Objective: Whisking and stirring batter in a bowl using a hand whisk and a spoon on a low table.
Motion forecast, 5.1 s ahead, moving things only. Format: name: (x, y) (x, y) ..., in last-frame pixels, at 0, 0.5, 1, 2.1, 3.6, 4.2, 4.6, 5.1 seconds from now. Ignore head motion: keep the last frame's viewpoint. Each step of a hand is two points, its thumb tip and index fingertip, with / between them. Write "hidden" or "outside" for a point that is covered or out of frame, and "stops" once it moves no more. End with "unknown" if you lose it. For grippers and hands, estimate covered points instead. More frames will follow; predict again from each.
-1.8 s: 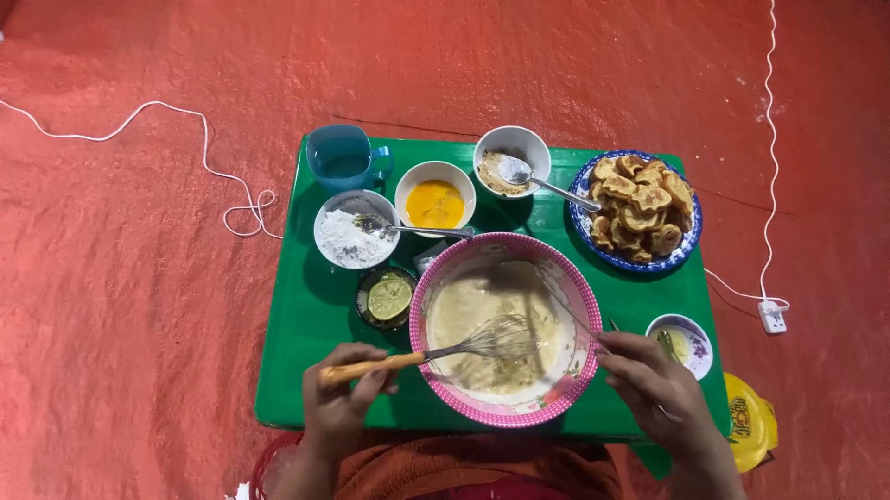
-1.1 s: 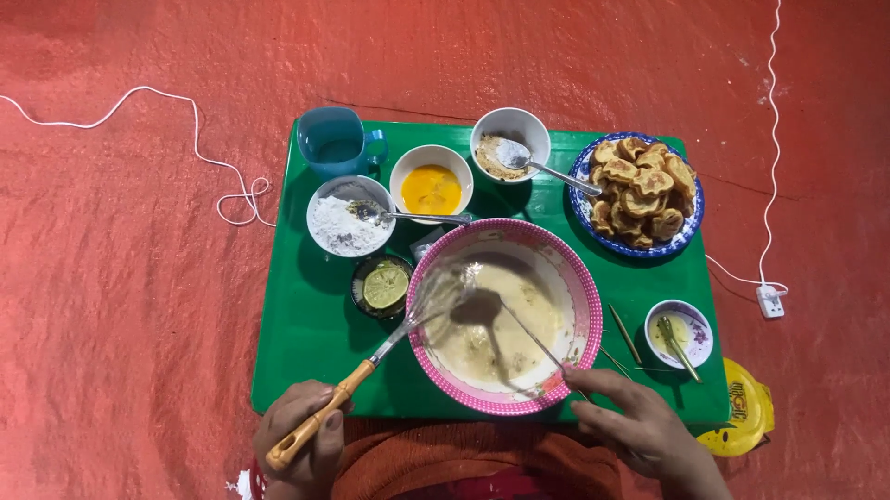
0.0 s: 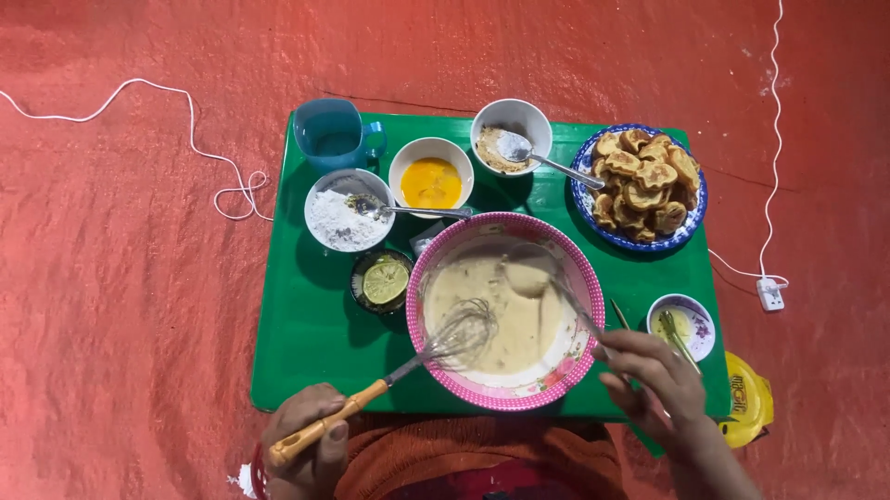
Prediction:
wire whisk with wooden handle: (392, 376) (447, 395) (411, 371) (396, 376) (430, 390) (463, 401) (436, 390) (443, 393)
long metal ladle: (595, 331) (572, 332) (580, 305) (586, 367) (615, 349) (556, 372) (570, 361) (566, 363)
left hand: (346, 420)/(337, 405) (432, 425)/(430, 402) (399, 411)/(392, 395) (377, 412)/(374, 402) (402, 427)/(404, 404) (440, 449)/(448, 419) (410, 436)/(416, 412) (417, 434)/(423, 411)
right hand: (598, 375)/(609, 361) (630, 334)/(613, 346) (595, 362)/(582, 348) (617, 412)/(626, 408) (666, 423)/(626, 383) (615, 436)/(578, 407) (622, 427)/(583, 394) (621, 432)/(583, 397)

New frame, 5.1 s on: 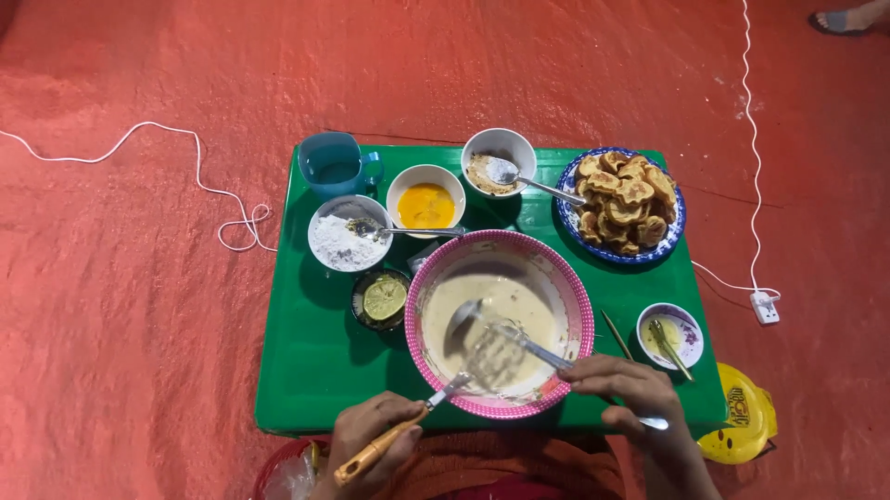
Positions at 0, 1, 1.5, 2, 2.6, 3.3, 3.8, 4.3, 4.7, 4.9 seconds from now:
wire whisk with wooden handle: (439, 396) (455, 406) (461, 405) (446, 399) (445, 398) (451, 397) (465, 396) (438, 392) (433, 398) (449, 400)
long metal ladle: (555, 361) (550, 378) (542, 369) (552, 366) (541, 364) (562, 346) (556, 347) (571, 341) (578, 345) (564, 365)
left hand: (416, 436)/(421, 414) (438, 450)/(440, 425) (441, 449)/(446, 422) (423, 444)/(426, 420) (424, 442)/(429, 417) (428, 437)/(435, 414) (448, 434)/(449, 412) (415, 430)/(418, 410) (408, 437)/(414, 417) (426, 442)/(434, 421)
right hand: (607, 423)/(573, 395) (598, 428)/(574, 409) (580, 419)/(558, 401) (599, 422)/(572, 402) (583, 418)/(559, 394) (601, 396)/(576, 377) (589, 403)/(568, 377) (604, 399)/(581, 374) (618, 400)/(596, 374) (612, 423)/(579, 395)

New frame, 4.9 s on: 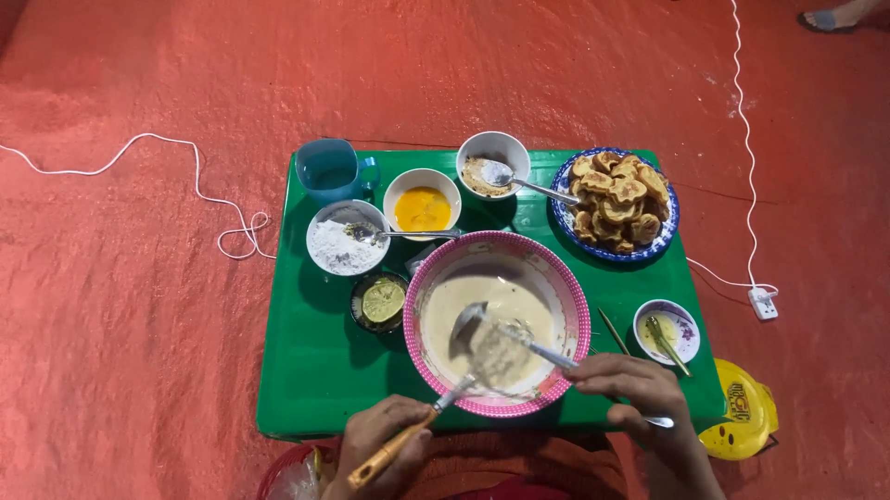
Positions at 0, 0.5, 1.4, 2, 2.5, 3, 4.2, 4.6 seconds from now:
wire whisk with wooden handle: (448, 399) (464, 398) (427, 387) (439, 389) (427, 401) (429, 394) (441, 402) (454, 403)
long metal ladle: (562, 362) (540, 361) (580, 346) (572, 353) (578, 356) (596, 346) (550, 371) (564, 340)
left hand: (426, 441)/(433, 420) (446, 439)/(449, 415) (406, 424)/(411, 403) (416, 433)/(421, 408) (399, 443)/(408, 418) (408, 437)/(412, 413) (417, 439)/(422, 417) (428, 442)/(435, 418)
right hand: (610, 419)/(577, 392) (582, 423)/(558, 393) (623, 403)/(595, 377) (622, 411)/(587, 385) (636, 415)/(597, 388) (635, 408)/(606, 373) (596, 437)/(568, 405) (593, 400)/(573, 373)

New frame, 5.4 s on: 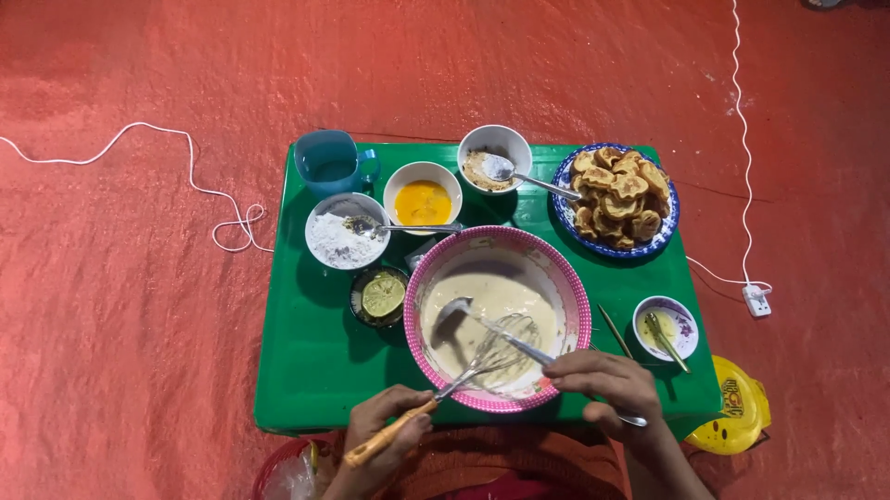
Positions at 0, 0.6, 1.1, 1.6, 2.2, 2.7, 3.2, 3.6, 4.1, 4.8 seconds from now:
wire whisk with wooden handle: (448, 389) (457, 396) (416, 386) (403, 395) (433, 403) (450, 392) (440, 398) (399, 383) (394, 380) (399, 365)
long metal ladle: (538, 356) (526, 358) (582, 338) (548, 348) (551, 347) (499, 373) (555, 350) (551, 363) (551, 358) (566, 345)
left hand: (424, 424)/(433, 399) (441, 434)/(445, 410) (404, 428)/(407, 406) (385, 445)/(384, 423) (416, 446)/(420, 425) (434, 435)/(437, 410) (430, 433)/(427, 412) (391, 417)/(381, 402) (387, 413)/(377, 398) (391, 392)/(383, 377)
right hand: (586, 418)/(556, 391) (545, 430)/(545, 390) (615, 403)/(619, 389) (587, 346)/(579, 348) (559, 412)/(573, 400) (497, 433)/(505, 415) (563, 392)/(542, 372) (581, 407)/(562, 382) (583, 397)/(561, 373) (586, 396)/(575, 367)

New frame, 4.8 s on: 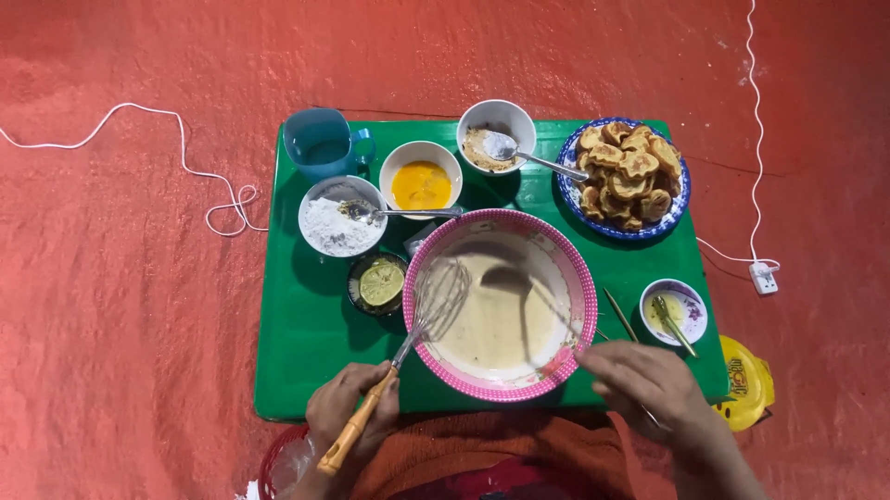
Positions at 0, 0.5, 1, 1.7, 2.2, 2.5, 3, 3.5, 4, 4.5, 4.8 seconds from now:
wire whisk with wooden handle: (400, 356) (415, 347) (414, 353) (382, 340) (390, 310) (387, 345) (395, 350) stops
long metal ladle: (573, 335) (578, 351) (576, 356) (616, 346) (592, 296) (610, 357) (597, 336) (556, 354) (601, 347) (599, 333) (550, 352)
left hand: (393, 382)/(385, 368) (415, 356)/(408, 344) (412, 358)/(406, 354) (393, 345)/(388, 337) (396, 325)/(394, 309) (393, 355)/(389, 344) (399, 358)/(391, 348) (400, 356)/(391, 350) (401, 352)/(399, 353) (391, 356)/(391, 351) (394, 359)/(394, 355)
right hand: (593, 387)/(582, 357) (598, 408)/(579, 374) (595, 411)/(575, 372) (635, 387)/(613, 361) (626, 344)/(601, 331) (649, 406)/(623, 374) (613, 381)/(595, 355) (583, 399)/(562, 379) (631, 393)/(611, 370) (713, 418)/(620, 388) (663, 330)/(628, 275)

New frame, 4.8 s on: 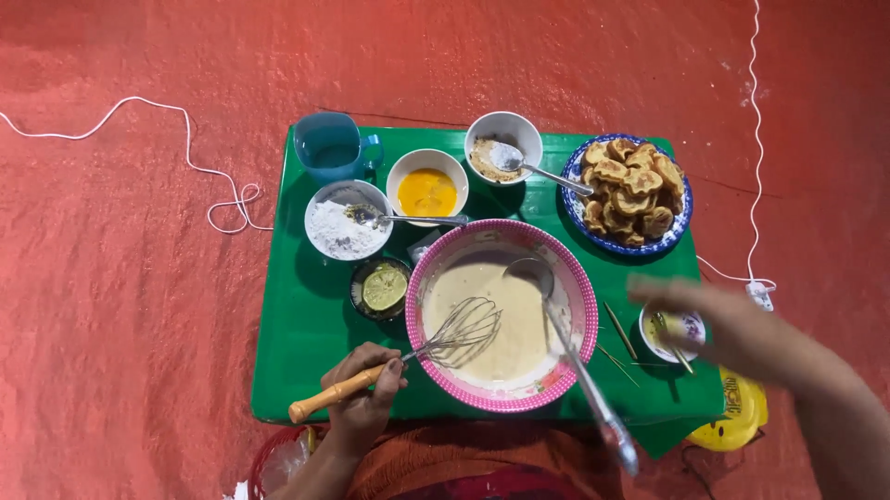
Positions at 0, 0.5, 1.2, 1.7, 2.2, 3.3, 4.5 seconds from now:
wire whisk with wooden handle: (402, 360) (409, 360) (407, 363) (407, 363) (408, 363) (410, 367) (400, 379)
powder-coated metal spoon: (542, 172) (542, 172) (556, 147) (555, 157) (558, 157) (569, 249) (546, 171)
left hand: (397, 365)/(397, 362) (406, 368)/(404, 362) (402, 371)/(400, 366) (403, 371)/(399, 364) (402, 371)/(399, 364) (408, 375)/(404, 370) (398, 388)/(394, 379)
right hand: (666, 348)/(633, 291) (581, 208)/(592, 173) (590, 160)/(578, 146) (596, 158)/(581, 151) (607, 155)/(590, 151) (636, 262)/(613, 248) (615, 205)/(628, 171)

